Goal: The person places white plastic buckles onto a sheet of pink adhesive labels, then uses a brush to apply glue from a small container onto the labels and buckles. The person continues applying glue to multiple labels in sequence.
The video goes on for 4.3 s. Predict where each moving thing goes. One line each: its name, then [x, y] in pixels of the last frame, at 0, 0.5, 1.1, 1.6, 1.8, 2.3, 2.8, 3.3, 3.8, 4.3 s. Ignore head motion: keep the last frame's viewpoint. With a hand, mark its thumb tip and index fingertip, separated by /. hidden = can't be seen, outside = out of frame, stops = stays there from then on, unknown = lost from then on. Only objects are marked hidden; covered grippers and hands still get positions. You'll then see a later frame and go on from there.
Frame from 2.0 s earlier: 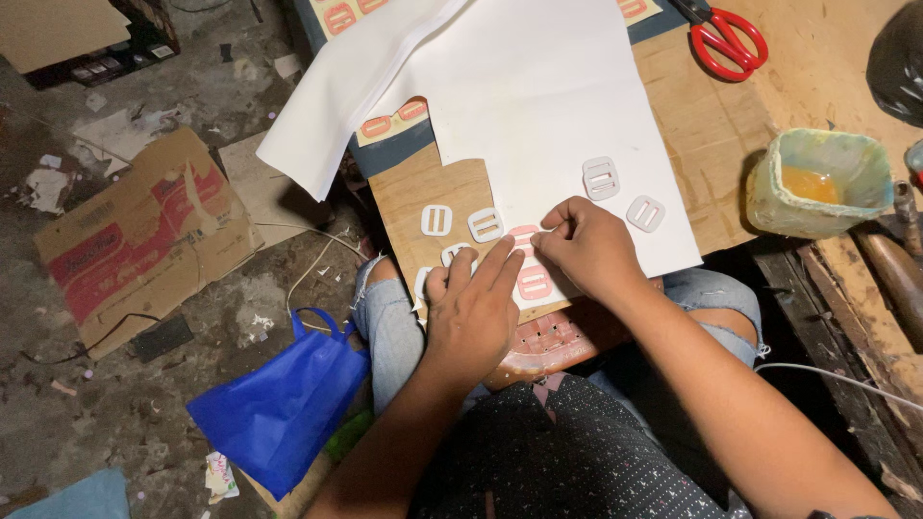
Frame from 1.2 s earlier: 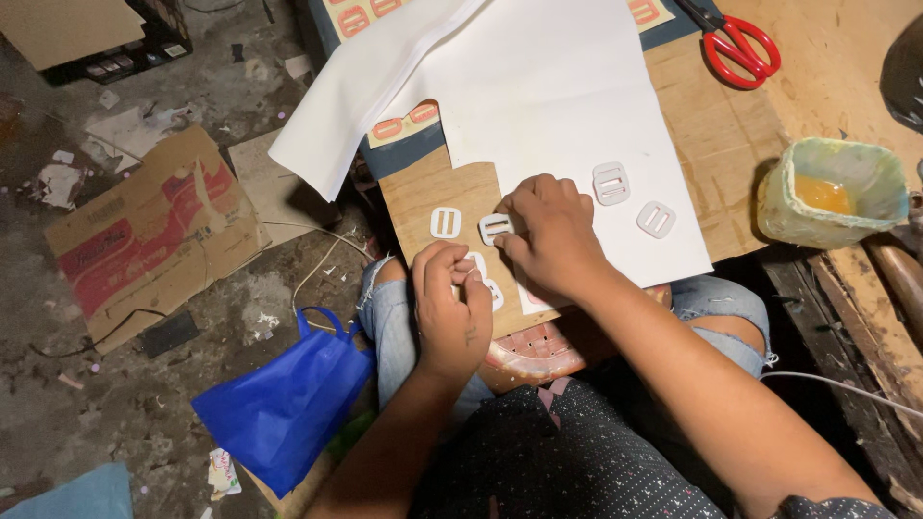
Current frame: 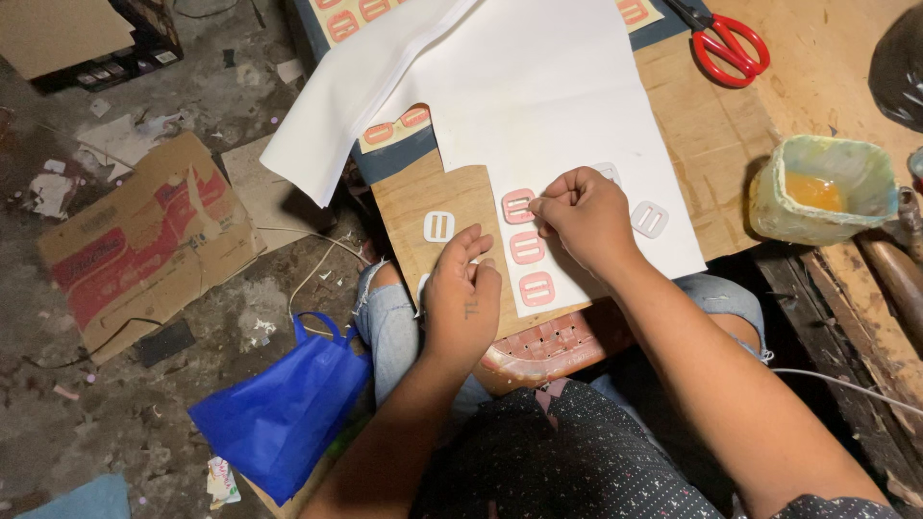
white and pink plastic buckle: [485, 299] [485, 299] [485, 299] [485, 299] [485, 299] [485, 299] [481, 321] [481, 322] [515, 298] [518, 291]
white and pink plastic buckle: [464, 268] [464, 268] [464, 268] [464, 268] [464, 268] [464, 268] [472, 284] [478, 292] [479, 289] [497, 289]
left hand: [487, 265]/[476, 231] [486, 260]/[479, 224] [499, 255]/[506, 212] [507, 258]/[513, 208] [481, 245]/[496, 195] [440, 260]/[441, 245] [458, 282]/[461, 261] [465, 279]/[465, 255] [458, 285]/[463, 265] [477, 281]/[480, 275]
right hand: [530, 199]/[545, 194] [529, 197]/[545, 191] [530, 199]/[547, 194] [528, 203]/[533, 197] [519, 228]/[520, 217] [495, 316]/[493, 292] [492, 348]/[496, 326] [488, 355]/[478, 326] [534, 304]/[524, 285] [533, 286]/[519, 273]

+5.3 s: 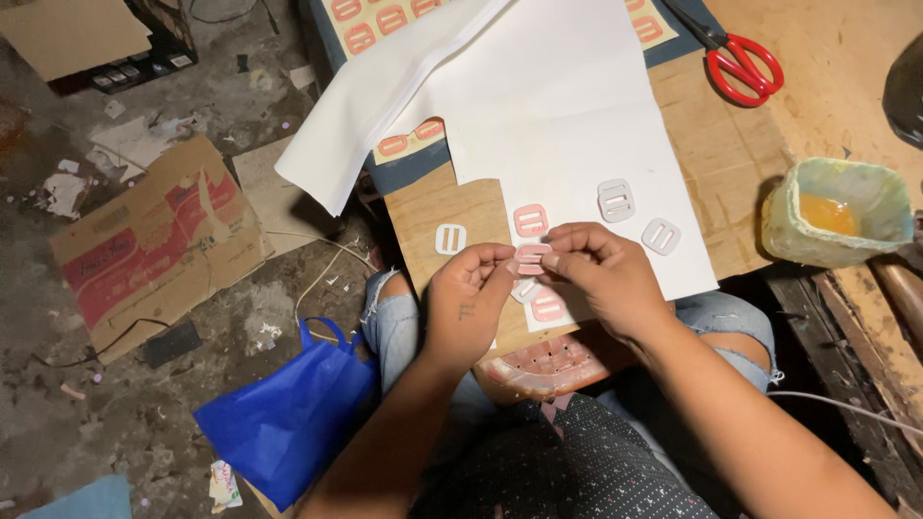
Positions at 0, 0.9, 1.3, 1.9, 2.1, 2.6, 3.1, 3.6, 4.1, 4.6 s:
white and pink plastic buckle: [532, 258] [528, 192] [529, 192] [528, 191] [527, 190] stops
white and pink plastic buckle: [524, 288] [524, 288] [524, 288] [526, 291] [524, 290] [499, 257] [481, 185] [479, 159] stops
left hand: [513, 263]/[519, 250] [483, 285]/[482, 263] [487, 297]/[484, 277] [532, 319]/[520, 278] [525, 317]/[516, 278] [487, 283]/[474, 262] [460, 198]/[458, 190] [445, 187]/[436, 161] stops
right hand: [552, 254]/[552, 249] [545, 183]/[561, 166] [544, 184]/[561, 170] [538, 183]/[561, 168] [537, 189]/[558, 170] [515, 255]/[501, 250] [502, 187]/[503, 186] [492, 159]/[497, 158] stops

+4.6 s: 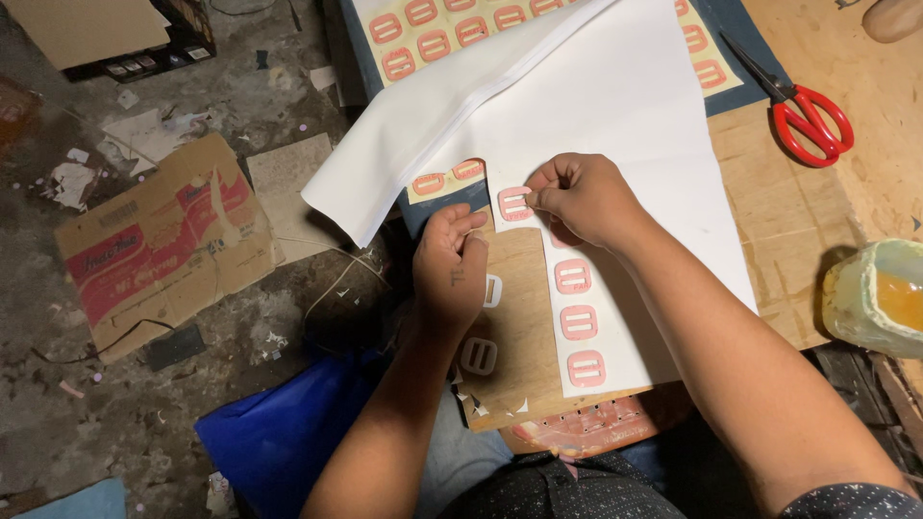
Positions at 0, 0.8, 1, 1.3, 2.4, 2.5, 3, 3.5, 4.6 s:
white and pink plastic buckle: [489, 290] [484, 293] [482, 294] [480, 296] [514, 175] [517, 164] [511, 168] [510, 167] [515, 160]
left hand: [479, 225]/[468, 190] [500, 247]/[514, 202] [494, 248]/[516, 206] [433, 256]/[450, 238] [488, 222]/[467, 192] [486, 223]/[472, 197] [488, 225]/[473, 201] [489, 229]/[476, 203] [506, 233]/[506, 208]
right hand: [524, 195]/[529, 196] [521, 200]/[529, 196] [519, 196]/[527, 172] [490, 291]/[492, 264] [519, 154]/[531, 144] [523, 138]/[532, 122] [510, 139]/[526, 123] [510, 138]/[528, 126] [518, 129]/[537, 120]

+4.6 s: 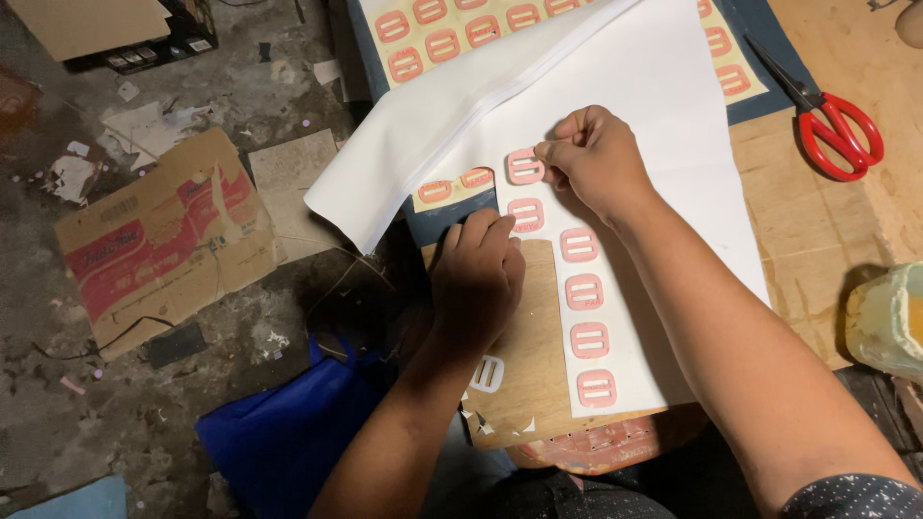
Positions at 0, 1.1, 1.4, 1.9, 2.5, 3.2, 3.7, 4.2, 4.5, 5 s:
white and pink plastic buckle: [486, 373] [486, 373] [486, 373] [480, 370] [527, 329] [566, 196] stops
left hand: [513, 240]/[514, 215] [519, 234]/[517, 189] [528, 231]/[522, 186] [452, 259]/[463, 238] [503, 322]/[504, 303] [513, 275]/[509, 259] [516, 278]/[511, 260] [538, 266]/[535, 244] [575, 262]/[561, 208] [559, 258]/[553, 202]
right hand: [528, 132]/[548, 124] [522, 140]/[542, 131] [519, 150]/[547, 126] [481, 383]/[481, 347] [560, 321]/[552, 298] [579, 180]/[575, 184] [577, 181]/[577, 186] [575, 182]/[579, 186] [573, 188]/[578, 194] [710, 221]/[712, 215]

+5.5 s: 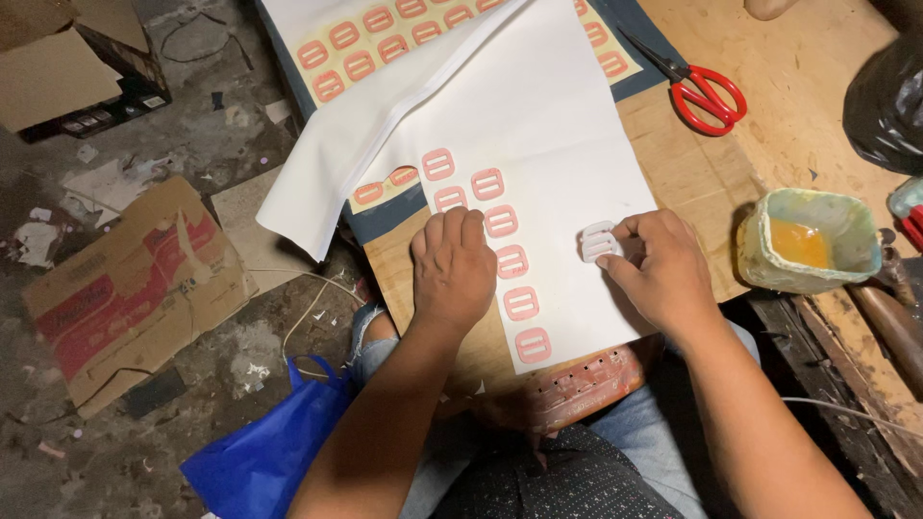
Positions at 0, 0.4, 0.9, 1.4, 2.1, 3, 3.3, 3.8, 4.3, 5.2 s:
white and pink plastic buckle: [600, 241] [622, 225] [543, 168] [478, 149] stops
left hand: [475, 247]/[479, 216] [481, 245]/[481, 227] [484, 244]/[480, 207] [488, 248]/[484, 211] [489, 247]/[484, 213] [489, 248]/[487, 238] [489, 249]/[487, 239] [489, 250]/[487, 240] [490, 250]/[488, 237] [487, 243]/[481, 224]
right hand: [605, 259]/[621, 237] [621, 245]/[620, 230] [552, 166]/[547, 139] [487, 137]/[499, 119] [489, 138]/[505, 120] [490, 136]/[505, 123] [489, 136]/[505, 123] [488, 137]/[506, 125] [487, 138]/[505, 128] [519, 162]/[525, 140]

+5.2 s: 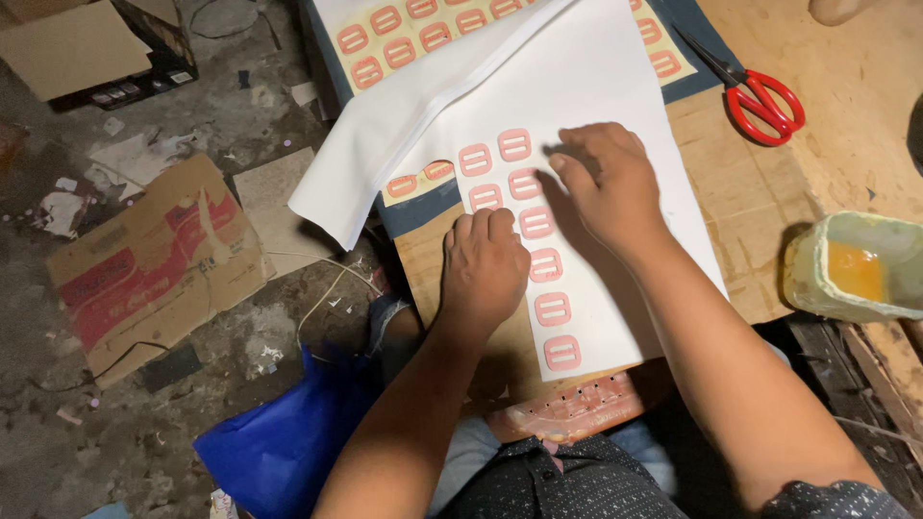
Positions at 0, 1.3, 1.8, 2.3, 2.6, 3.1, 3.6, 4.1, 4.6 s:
orange-handled glue brush: hidden outside outside outside [904, 220] outside [681, 150] [598, 89] [602, 126]
left hand: [515, 242]/[511, 223] [487, 231]/[482, 221] [488, 232]/[483, 222] [492, 233]/[488, 222] [492, 233]/[488, 222] [498, 235]/[493, 227] [504, 237]/[501, 226] stops
right hand: [555, 161]/[564, 139] outside outside [919, 246]/outside [865, 235]/[908, 236] outside [658, 147]/[660, 142] [571, 89]/[579, 85] [580, 137]/[592, 140]

